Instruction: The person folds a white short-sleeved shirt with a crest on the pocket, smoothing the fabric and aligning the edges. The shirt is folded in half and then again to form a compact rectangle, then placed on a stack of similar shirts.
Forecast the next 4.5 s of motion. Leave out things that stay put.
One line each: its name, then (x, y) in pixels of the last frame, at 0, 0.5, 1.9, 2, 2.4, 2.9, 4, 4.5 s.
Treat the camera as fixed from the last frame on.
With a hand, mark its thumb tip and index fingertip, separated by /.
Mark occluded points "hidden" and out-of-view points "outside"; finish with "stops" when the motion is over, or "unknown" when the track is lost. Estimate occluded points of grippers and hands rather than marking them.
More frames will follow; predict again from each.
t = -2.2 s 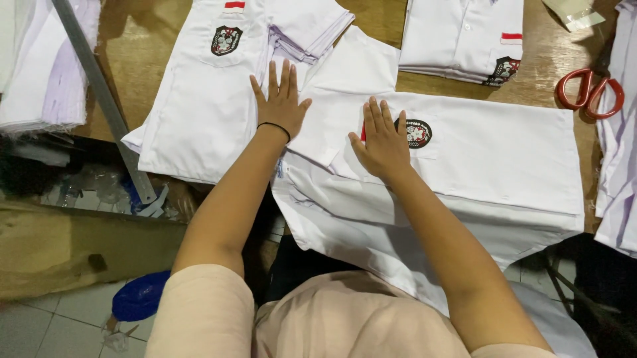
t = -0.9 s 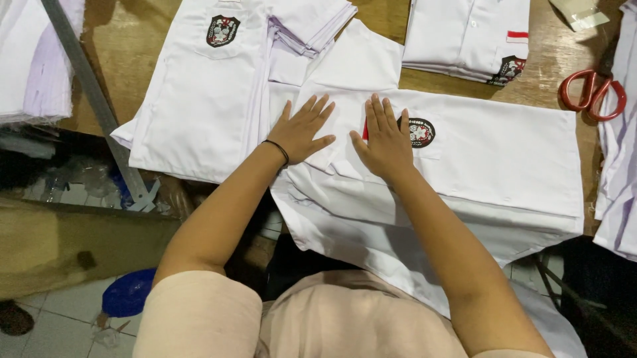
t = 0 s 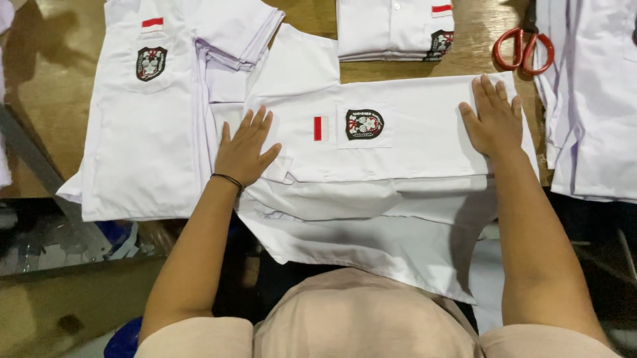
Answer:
left hand: (279, 145)/(270, 114) (314, 129)/(305, 101) (358, 128)/(344, 102) stops
right hand: (462, 104)/(475, 81) (389, 112)/(399, 89) (379, 121)/(389, 92) (368, 122)/(377, 94) (416, 109)/(424, 85) (472, 100)/(488, 77) (472, 111)/(484, 89) (402, 114)/(416, 90)

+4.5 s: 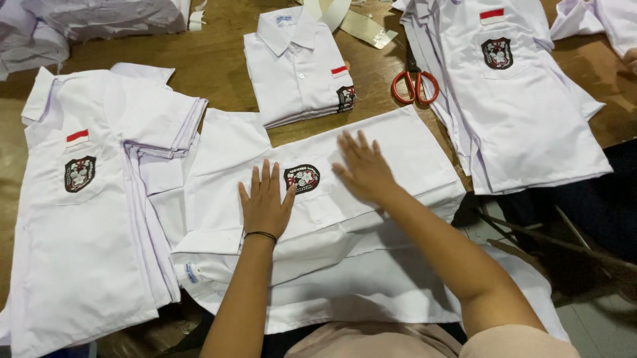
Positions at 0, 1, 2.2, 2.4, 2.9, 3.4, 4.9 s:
left hand: (294, 185)/(276, 165) (293, 187)/(276, 167) (278, 177)/(257, 160) (278, 178)/(256, 161) (279, 176)/(257, 161) (280, 179)/(258, 162) (266, 146)/(249, 136)
right hand: (332, 164)/(339, 140) (382, 142)/(391, 122) (367, 143)/(374, 123) (377, 139)/(384, 120) (284, 189)/(286, 162) (355, 155)/(361, 134) (367, 148)/(374, 128)

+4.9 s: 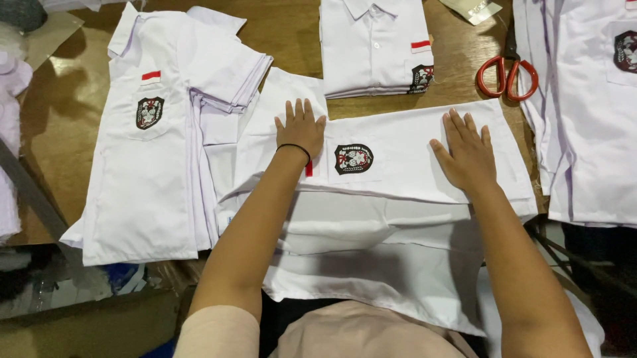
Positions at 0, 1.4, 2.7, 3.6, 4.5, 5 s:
white short-sleeved shirt with pocket crest: (373, 197) (373, 197) (384, 210) (384, 206) (372, 146) (375, 147)
left hand: (324, 117)/(307, 104) (306, 126)/(292, 108) (254, 160)/(246, 140) (274, 100)/(276, 93) (247, 43)/(233, 22) (283, 149)/(288, 129)
right hand: (433, 140)/(446, 119) (309, 113)/(313, 90) (515, 138)/(527, 141) (512, 113)/(529, 101) (513, 34)/(526, 24) (481, 128)/(483, 123)

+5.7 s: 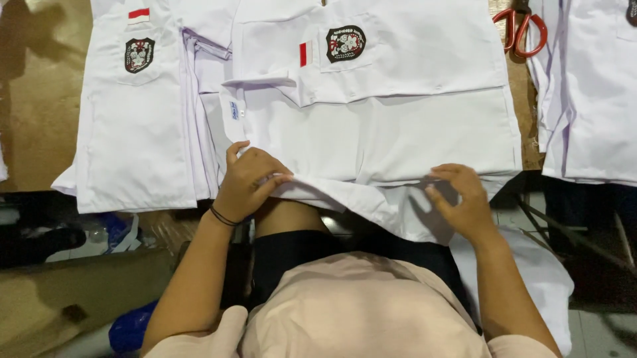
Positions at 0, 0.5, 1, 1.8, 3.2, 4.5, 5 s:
white short-sleeved shirt with pocket crest: (370, 104) (356, 106) (359, 110) (366, 103) (370, 98) (375, 99) (376, 100)
left hand: (292, 178)/(289, 176) (277, 141)/(273, 142) (258, 127)/(258, 132) (260, 142)/(252, 144) (254, 121)/(241, 129) (332, 150)/(328, 126) (333, 151)/(330, 127)
right hand: (425, 191)/(429, 177) (365, 195)/(373, 182) (499, 182)/(498, 172) (519, 89)/(524, 94) (539, 142)/(559, 123) (499, 189)/(498, 178) (523, 177)/(520, 175)

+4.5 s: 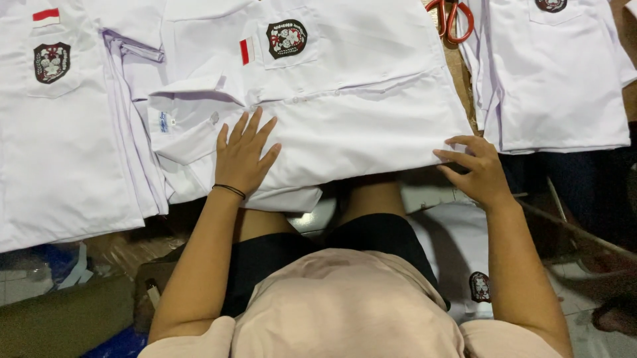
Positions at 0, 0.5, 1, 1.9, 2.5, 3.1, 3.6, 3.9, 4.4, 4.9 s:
right hand: (441, 165)/(439, 155) (459, 152)/(457, 149) (440, 168)/(440, 163) (468, 133)/(471, 133) (359, 131)/(357, 111) (380, 118)/(380, 95) (461, 89)/(475, 60) (347, 132)/(355, 98) (396, 116)/(406, 92) (384, 109)/(404, 86)

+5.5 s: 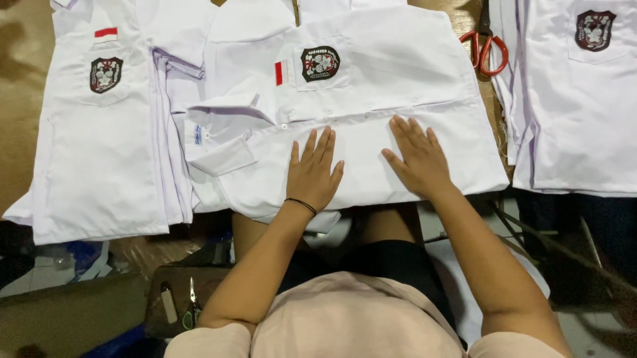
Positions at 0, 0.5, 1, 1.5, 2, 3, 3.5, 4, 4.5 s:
left hand: (342, 162)/(333, 135) (343, 162)/(334, 135) (338, 163)/(334, 135) (339, 163)/(333, 136) (345, 161)/(335, 134) (296, 173)/(290, 146) (323, 167)/(326, 141) (305, 165)/(296, 139) (294, 167)/(285, 141)
right hand: (381, 151)/(391, 125) (442, 134)/(459, 109) (337, 163)/(339, 136) (420, 144)/(429, 117) (402, 150)/(408, 120) (430, 143)/(438, 117) (354, 156)/(353, 124) (367, 149)/(372, 124) (355, 121)/(351, 113)

